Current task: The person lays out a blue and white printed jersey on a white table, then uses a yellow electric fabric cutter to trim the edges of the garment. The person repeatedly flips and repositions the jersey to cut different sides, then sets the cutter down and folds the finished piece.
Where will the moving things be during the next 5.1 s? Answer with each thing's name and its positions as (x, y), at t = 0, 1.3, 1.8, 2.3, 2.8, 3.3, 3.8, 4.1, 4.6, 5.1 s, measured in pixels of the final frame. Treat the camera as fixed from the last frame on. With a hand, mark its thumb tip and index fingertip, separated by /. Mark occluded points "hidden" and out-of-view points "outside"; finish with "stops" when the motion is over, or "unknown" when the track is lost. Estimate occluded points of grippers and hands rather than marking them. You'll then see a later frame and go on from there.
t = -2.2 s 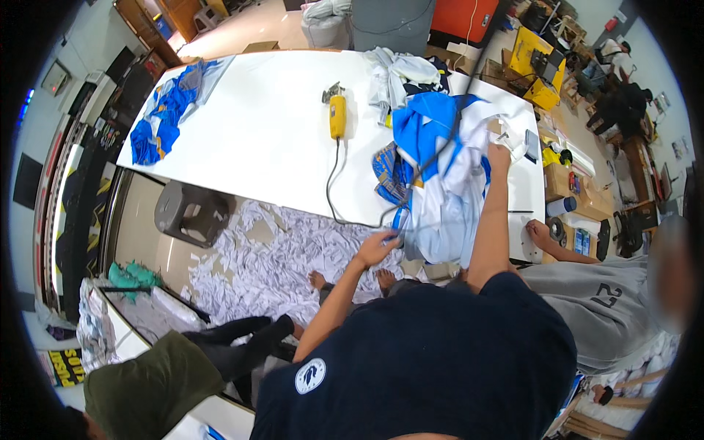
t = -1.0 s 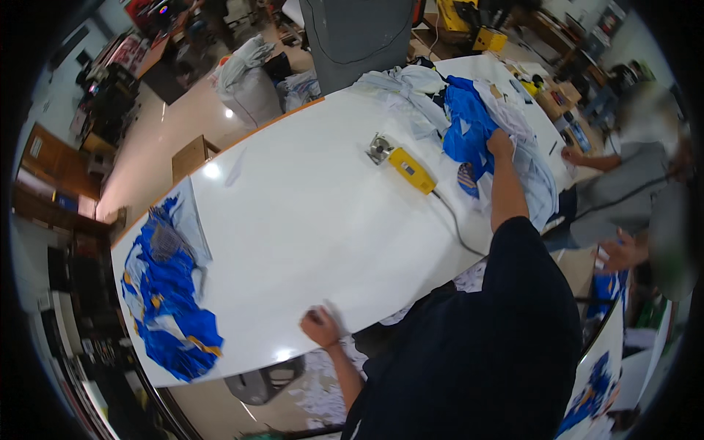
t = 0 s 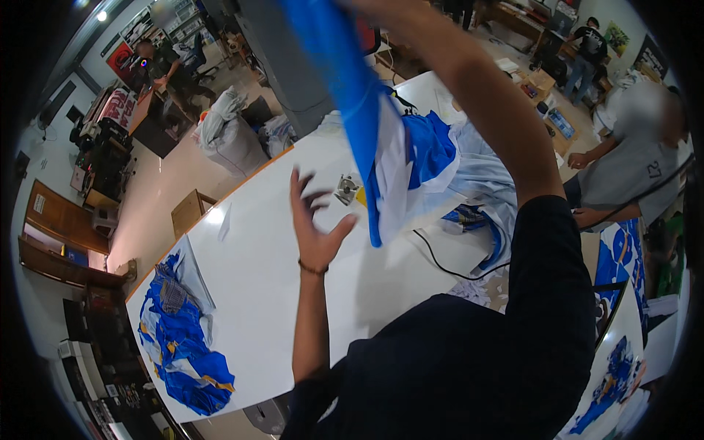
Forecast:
blue and white printed jersey fabric: (368, 121) (306, 176) (241, 192) (258, 366) (261, 353) (302, 341) (298, 340) (295, 343) (310, 341) (262, 289)
crumpled blue and white fabric bundle: (468, 181) (468, 181) (468, 181) (468, 181) (418, 220) (471, 143) (467, 164) (472, 172) (480, 164) (473, 175)
left hand: (351, 210)/(300, 171) (104, 286)/(105, 280) (323, 288)/(275, 241) (139, 336)/(122, 325) (212, 343)/(206, 334) (323, 333)/(317, 322) (316, 321)/(304, 317) (311, 327)/(300, 320) (282, 324)/(270, 318) (165, 302)/(152, 283)
right hand: outside outside (211, 369)/(123, 344) (373, 308)/(363, 289) (410, 226)/(410, 215) (535, 88)/(534, 80) (422, 183)/(442, 152) (421, 191)/(432, 169) (423, 176)/(439, 160) (304, 275)/(297, 261)

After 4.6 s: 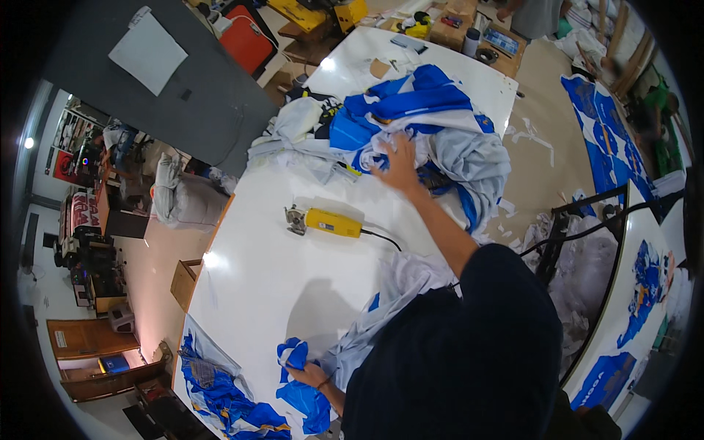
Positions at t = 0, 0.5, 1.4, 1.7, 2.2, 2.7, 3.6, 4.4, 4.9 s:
blue and white printed jersey fabric: (330, 357) (261, 340) (173, 341) (190, 339) (251, 365) (250, 344) (269, 318) (282, 312) (281, 310)
left hand: (295, 358)/(284, 355) (186, 395)/(170, 382) unknown
right hand: (373, 167)/(383, 143) (283, 326)/(272, 316) (220, 85)/(201, 76) (109, 86)/(115, 68) (228, 399)/(196, 347) (287, 291)/(274, 239) (340, 219)/(319, 212) (351, 232)/(347, 213) (342, 218)/(348, 213)

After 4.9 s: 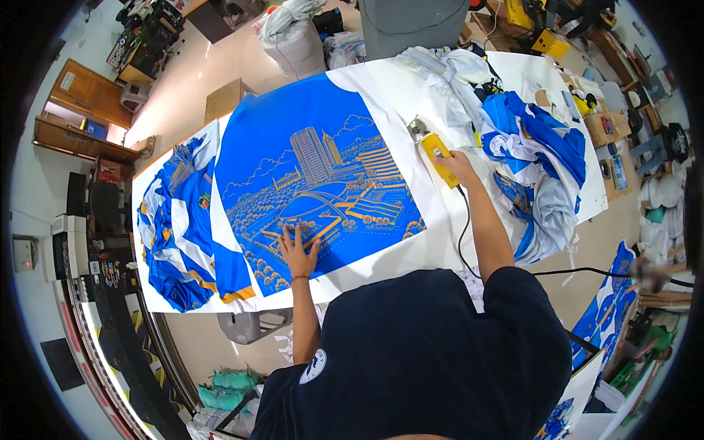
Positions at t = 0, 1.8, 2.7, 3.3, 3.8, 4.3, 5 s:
blue and white printed jersey fabric: (308, 185) (328, 215) (334, 215) (330, 218) (326, 217) (326, 217) (322, 212)
yellow electric fabric cutter: (437, 155) (467, 293) (462, 301) (459, 290) (449, 258) (429, 208) (400, 143)
left hand: (319, 243)/(298, 226) (328, 289)/(291, 272) (318, 296)/(316, 296) (314, 324)/(311, 330) (314, 325)/(314, 330) (318, 324)/(319, 328) (306, 308)/(307, 312)
right hand: (433, 161)/(437, 162) (463, 314)/(477, 300) (461, 319)/(476, 302) (457, 305)/(475, 289) (451, 275)/(466, 262) (434, 226)/(449, 213) (402, 158)/(419, 144)

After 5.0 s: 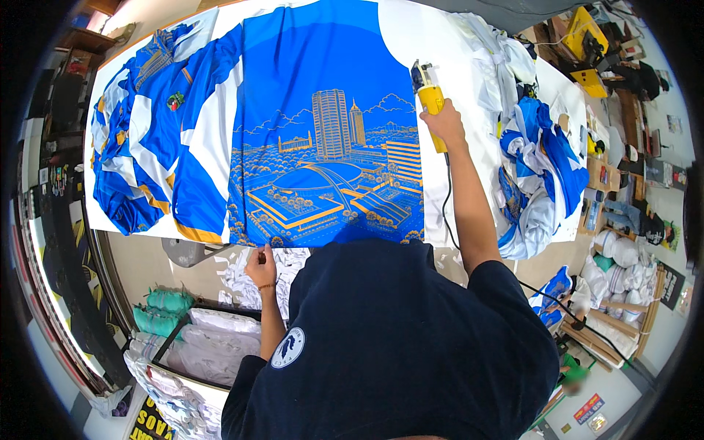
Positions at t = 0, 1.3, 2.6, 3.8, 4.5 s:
blue and white printed jersey fabric: (313, 143) (314, 150) (316, 149) (313, 146) (296, 155)
yellow electric fabric cutter: (430, 101) (444, 192) (433, 174) (447, 105) (452, 215)
left hand: (266, 244)/(266, 249) (328, 234)/(331, 219) (336, 225)/(321, 231) (339, 182)/(337, 178) (321, 245)/(334, 229)
right hand: (422, 115)/(442, 108) (441, 212)/(456, 197) (428, 196)/(445, 181) (433, 107)/(454, 114) (442, 228)/(456, 218)

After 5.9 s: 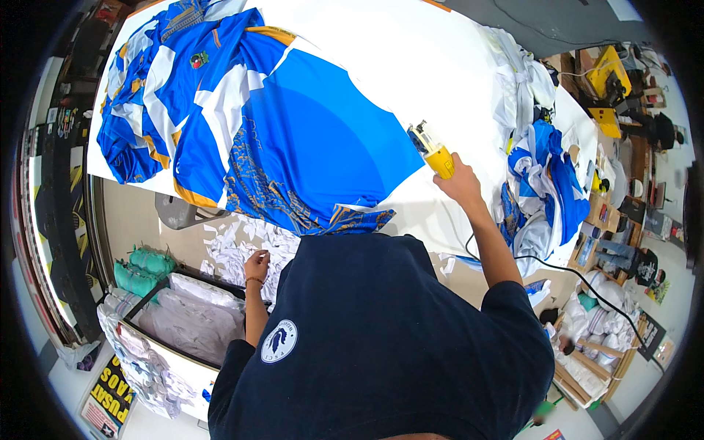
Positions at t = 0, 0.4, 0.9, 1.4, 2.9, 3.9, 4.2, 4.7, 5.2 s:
yellow electric fabric cutter: (436, 156) (414, 120) (426, 120) (406, 112) (358, 75) (296, 40) (309, 42) (472, 146) (506, 159)
left hand: (267, 254)/(267, 252) (267, 257)/(266, 256) (279, 262)/(279, 262) (278, 257)/(278, 257) (286, 257)/(286, 258) (282, 251)/(283, 252) (274, 243)/(276, 246) (340, 432)/(445, 363) (470, 185)/(478, 175)
right hand: (437, 178)/(451, 161) (421, 147)/(436, 128) (442, 143)/(447, 117) (426, 137)/(430, 108) (391, 98)/(400, 74) (339, 62)/(347, 42) (346, 69)/(349, 45) (463, 145)/(463, 151) (479, 149)/(471, 158)

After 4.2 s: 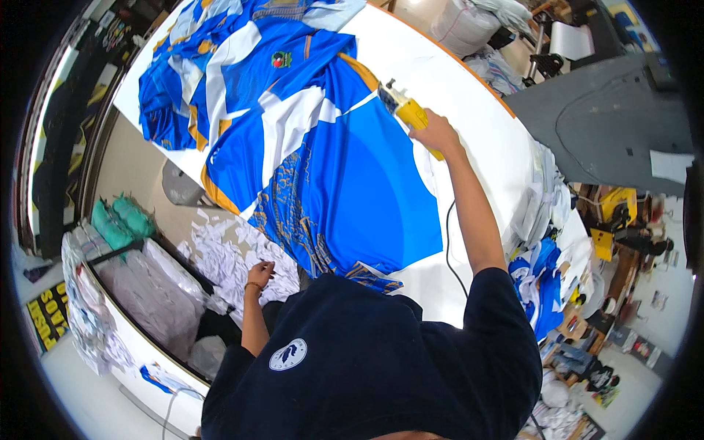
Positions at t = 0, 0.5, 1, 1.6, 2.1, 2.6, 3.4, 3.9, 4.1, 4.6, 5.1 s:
blue and white printed jersey fabric: (330, 176) (330, 176) (330, 176) (330, 176) (339, 181) (387, 212) (438, 263) (493, 108) (462, 160) (411, 150) (387, 142)
yellow electric fabric cutter: (408, 112) (496, 256) (516, 273) (528, 253) (519, 280) (519, 280) (519, 280) (519, 280) (519, 280) hidden hidden
left hand: (273, 263)/(273, 266) outside/(471, 422) (490, 294)/(497, 287) (406, 329)/(408, 322) (340, 264)/(345, 248) (418, 319)/(411, 314) (122, 112)/(124, 93) unknown
right hand: (412, 138)/(422, 114) (479, 241)/(476, 245) (492, 249)/(481, 252) (499, 233)/(501, 235) (424, 273)/(428, 264) (441, 268)/(438, 248) (577, 371)/(585, 351) (640, 284)/(647, 272) (614, 296)/(619, 285) (528, 264)/(534, 260) (479, 246)/(487, 243)

